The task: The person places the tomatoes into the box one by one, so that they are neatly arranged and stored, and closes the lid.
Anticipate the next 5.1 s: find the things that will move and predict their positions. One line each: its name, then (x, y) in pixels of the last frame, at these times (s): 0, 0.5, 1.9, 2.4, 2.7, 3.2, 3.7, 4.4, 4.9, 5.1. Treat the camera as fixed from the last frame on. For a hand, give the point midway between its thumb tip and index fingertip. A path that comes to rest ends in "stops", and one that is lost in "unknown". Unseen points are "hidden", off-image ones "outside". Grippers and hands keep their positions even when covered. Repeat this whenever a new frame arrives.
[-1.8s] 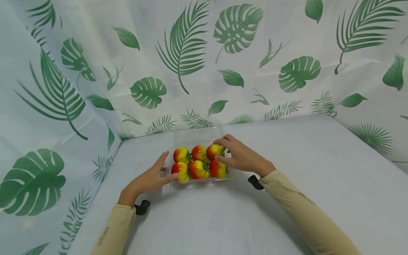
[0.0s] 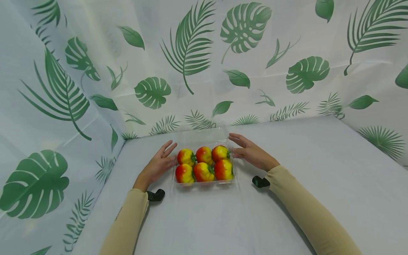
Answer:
clear plastic hinged box lid: (203, 137) (203, 134) (202, 141) (203, 157) stops
left hand: (180, 148) (180, 148) (177, 150) (180, 155) (180, 155) (180, 169) (180, 174) stops

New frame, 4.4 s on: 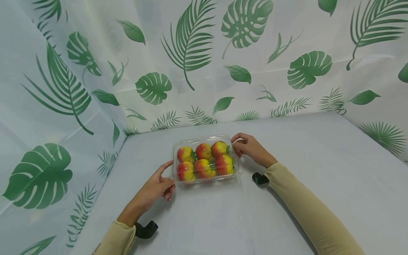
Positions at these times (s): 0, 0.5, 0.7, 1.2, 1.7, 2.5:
right hand: (239, 144) (239, 143) (239, 143) (241, 149) (245, 161) (245, 164)

